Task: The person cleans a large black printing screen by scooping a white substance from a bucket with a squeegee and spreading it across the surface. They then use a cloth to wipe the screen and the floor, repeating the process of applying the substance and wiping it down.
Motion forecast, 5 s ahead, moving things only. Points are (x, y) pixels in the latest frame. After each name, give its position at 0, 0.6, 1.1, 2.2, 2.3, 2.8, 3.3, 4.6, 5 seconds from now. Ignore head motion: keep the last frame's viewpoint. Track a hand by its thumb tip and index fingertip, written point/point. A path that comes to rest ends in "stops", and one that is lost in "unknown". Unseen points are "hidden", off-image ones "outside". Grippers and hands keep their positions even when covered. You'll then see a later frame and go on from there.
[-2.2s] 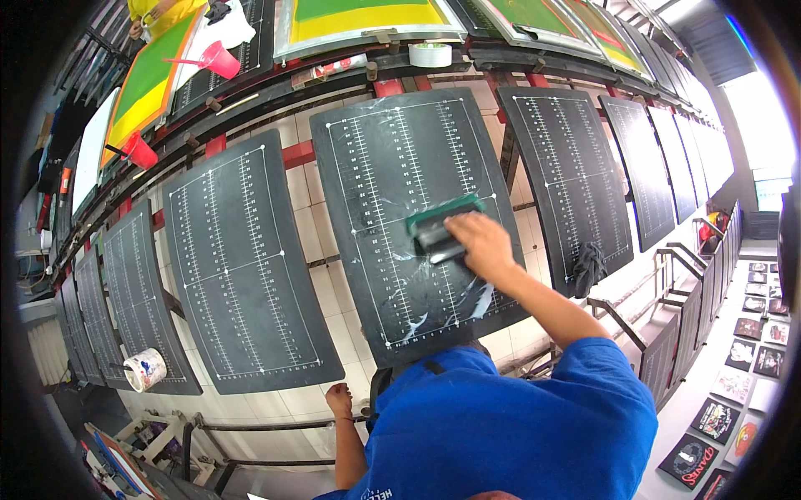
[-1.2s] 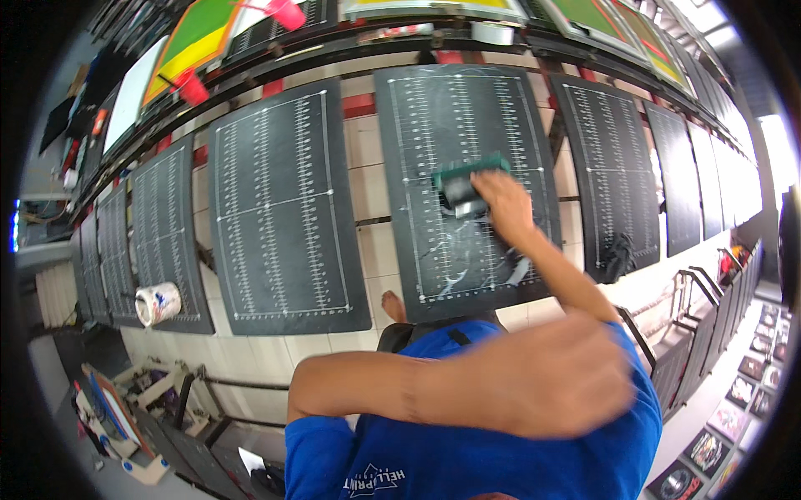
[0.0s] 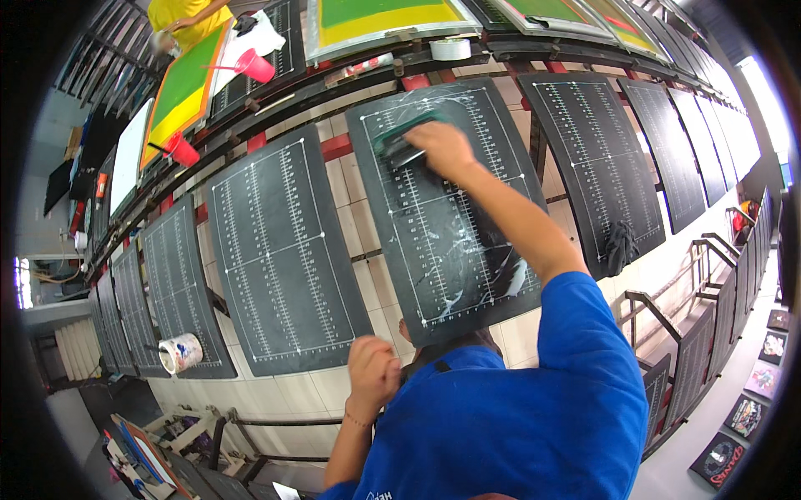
black squeegee with green blade: (408, 140) (470, 233) (488, 284) (479, 283) (500, 252) (490, 188) (476, 138) (465, 294) (488, 246)
left hand: (400, 354)/(392, 359) (308, 375)/(308, 371) (305, 389)/(307, 388) (337, 383)/(340, 391) (344, 383)/(347, 392) (333, 383)/(338, 391) (335, 392)/(337, 399) (298, 364)/(301, 373) (298, 358)/(301, 367)
right hand: (426, 145)/(410, 136) (496, 241)/(482, 225) (497, 303)/(498, 281) (483, 300)/(480, 279) (507, 268)/(509, 246) (487, 201)/(496, 188) (488, 148)/(483, 139) (466, 313)/(471, 302) (498, 266)/(497, 251)

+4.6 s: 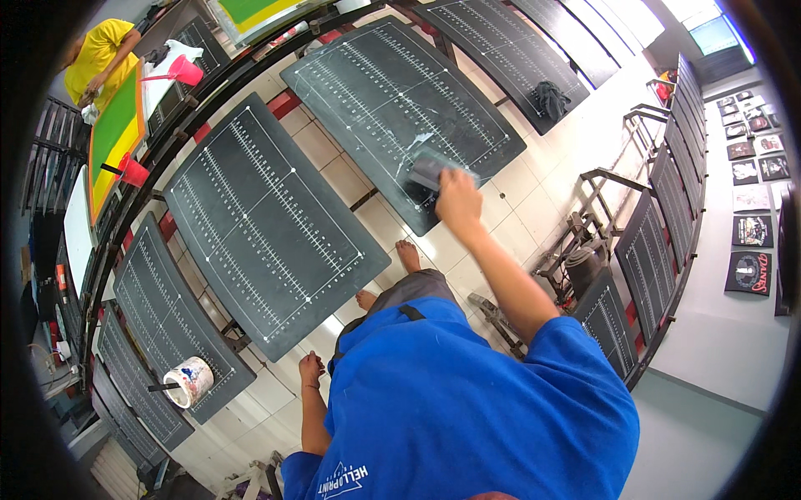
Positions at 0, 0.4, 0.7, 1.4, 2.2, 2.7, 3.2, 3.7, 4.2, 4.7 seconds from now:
black squeegee with green blade: (439, 172) (440, 124) (453, 181) (457, 166) (461, 188) (458, 143) (426, 130) (401, 117) (394, 123) (417, 93)
left hand: (312, 349)/(320, 357) (310, 343)/(317, 352) (325, 344)/(327, 346) (334, 343)/(335, 344) (345, 338)/(354, 343) (343, 340)/(351, 344) (363, 347)/(372, 351) (365, 338)/(375, 346) (374, 348)/(375, 347) (367, 353)/(369, 353)
right hand: (449, 189)/(448, 178) (455, 136)/(449, 126) (475, 186)/(460, 170) (475, 177)/(461, 160) (482, 195)/(463, 180) (482, 149)/(462, 132) (448, 135)/(431, 123) (417, 125)/(405, 111) (412, 125)/(392, 114) (441, 96)/(420, 84)

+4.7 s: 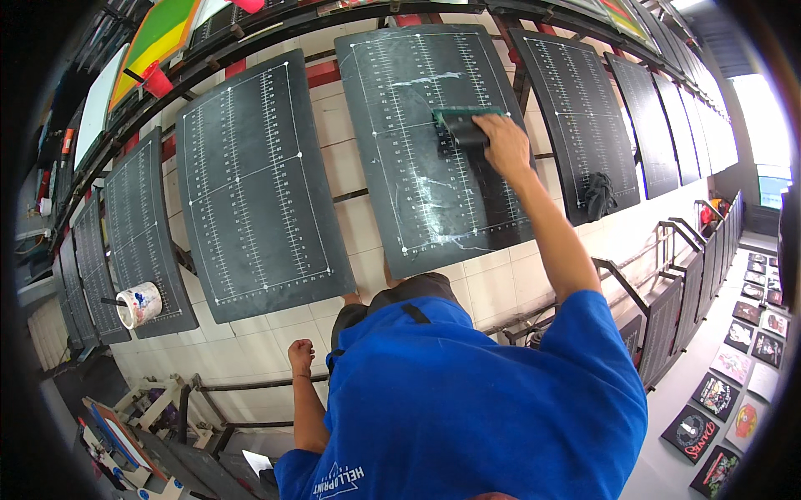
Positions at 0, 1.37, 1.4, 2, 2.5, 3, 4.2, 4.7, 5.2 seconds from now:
black squeegee with green blade: (468, 126) (247, 212) (244, 213) (393, 123) (390, 83) (378, 26) (514, 198) (429, 131) (296, 255)
left hand: (309, 340)/(310, 340) (276, 348)/(279, 350) (277, 348)/(280, 351) (283, 313)/(272, 306) (342, 349)/(341, 349) (370, 371)/(371, 371) (353, 329)/(354, 329) (318, 329)/(320, 329) (319, 345)/(323, 344)
right hand: (491, 141)/(476, 118) (260, 219)/(249, 204) (261, 216)/(249, 201) (425, 131)/(409, 109) (405, 100)/(409, 93) (390, 37)/(394, 38) (543, 199)/(528, 186) (449, 136)/(439, 130) (318, 264)/(296, 251)

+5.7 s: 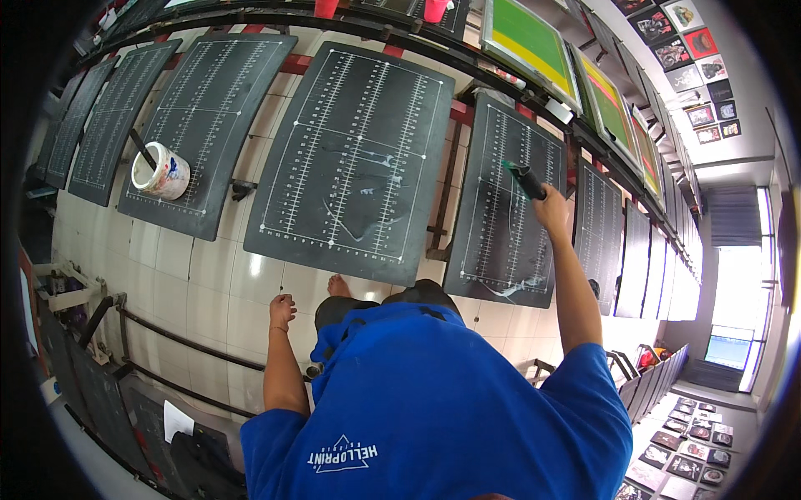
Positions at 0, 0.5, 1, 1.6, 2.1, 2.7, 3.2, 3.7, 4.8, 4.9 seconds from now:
black squeegee with green blade: (526, 180) (514, 161) (517, 246) (403, 116) (387, 118) (478, 190) (545, 275) (493, 276) (526, 273) (536, 274)
left hand: (290, 294)/(290, 295) (339, 343)/(338, 343) (375, 349)/(373, 350) (355, 373)/(356, 373) (342, 362)/(344, 363) (371, 353)/(372, 354) (523, 492)/(510, 463) (625, 496)/(623, 499) (479, 385)/(482, 384) (478, 384)/(481, 382)
right hand: (537, 198)/(538, 185) (529, 174)/(524, 159) (534, 251)/(526, 239) (425, 119)/(419, 110) (402, 125)/(402, 114) (501, 186)/(487, 177) (562, 275)/(551, 270) (519, 267)/(505, 268) (544, 262)/(531, 267) (553, 264)/(541, 268)

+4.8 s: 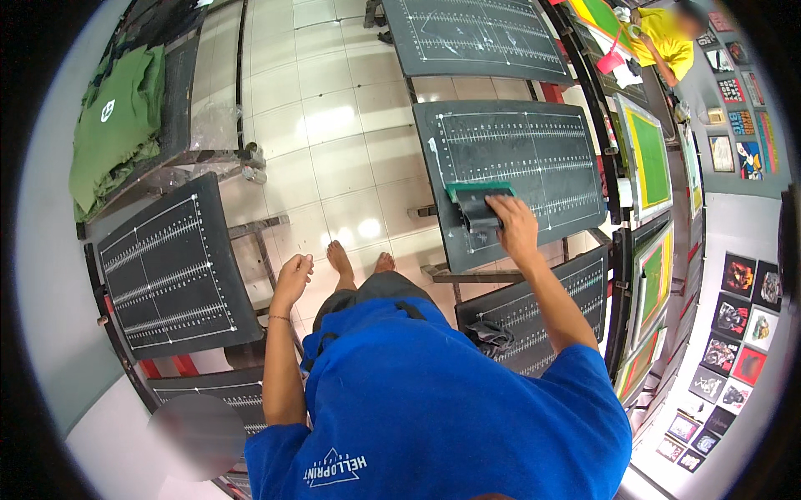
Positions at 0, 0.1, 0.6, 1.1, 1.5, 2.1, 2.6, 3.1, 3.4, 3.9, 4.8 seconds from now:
black squeegee with green blade: (479, 205) (485, 221) (466, 200) (445, 132) (526, 124) (540, 201) (468, 258) (504, 206) (493, 211) (550, 190) (588, 203)
left hand: (310, 255)/(312, 268) (310, 262)/(312, 273) (316, 293)/(317, 301) (315, 309)/(316, 317) (314, 317)/(317, 324) (308, 302)/(311, 309) (303, 260)/(303, 269) (286, 166)/(285, 176) (290, 133)/(287, 143) (309, 84)/(302, 93) (330, 51)/(321, 57)
right hand: (503, 224)/(491, 198) (507, 242)/(497, 215) (485, 222)/(475, 194) (467, 150)/(458, 127) (531, 141)/(530, 134) (551, 222)/(546, 198) (479, 275)/(481, 252) (498, 235)/(511, 215) (485, 238)/(505, 219) (539, 201)/(551, 196) (582, 224)/(594, 214)

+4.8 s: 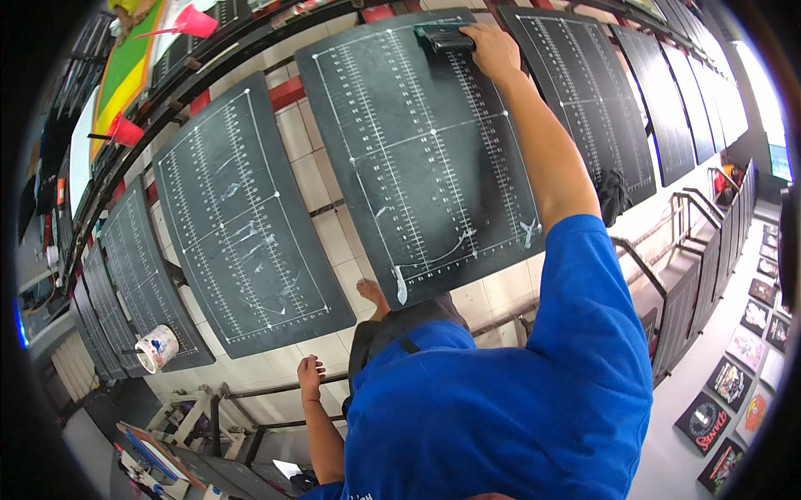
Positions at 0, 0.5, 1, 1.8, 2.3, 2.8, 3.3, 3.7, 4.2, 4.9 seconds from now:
black squeegee with green blade: (447, 36) (513, 191) (417, 246) (230, 281) (462, 255) (443, 252) (401, 236) (413, 166) (439, 144) (249, 307)
left hand: (312, 354)/(319, 357) (297, 335)/(302, 339) (264, 339)/(270, 343) (261, 348)/(268, 351) (266, 347)/(273, 351) (271, 342)/(278, 345) (277, 334)/(284, 337) (274, 340)/(282, 342) (279, 356)/(286, 358) (285, 362)/(294, 363)
right hand: (482, 50)/(464, 30) (537, 217)/(530, 186) (426, 278)/(434, 267) (244, 290)/(229, 274) (457, 270)/(476, 257) (448, 275)/(464, 267) (388, 246)/(410, 242) (431, 160)/(440, 158) (444, 151)/(444, 144) (266, 314)/(247, 301)

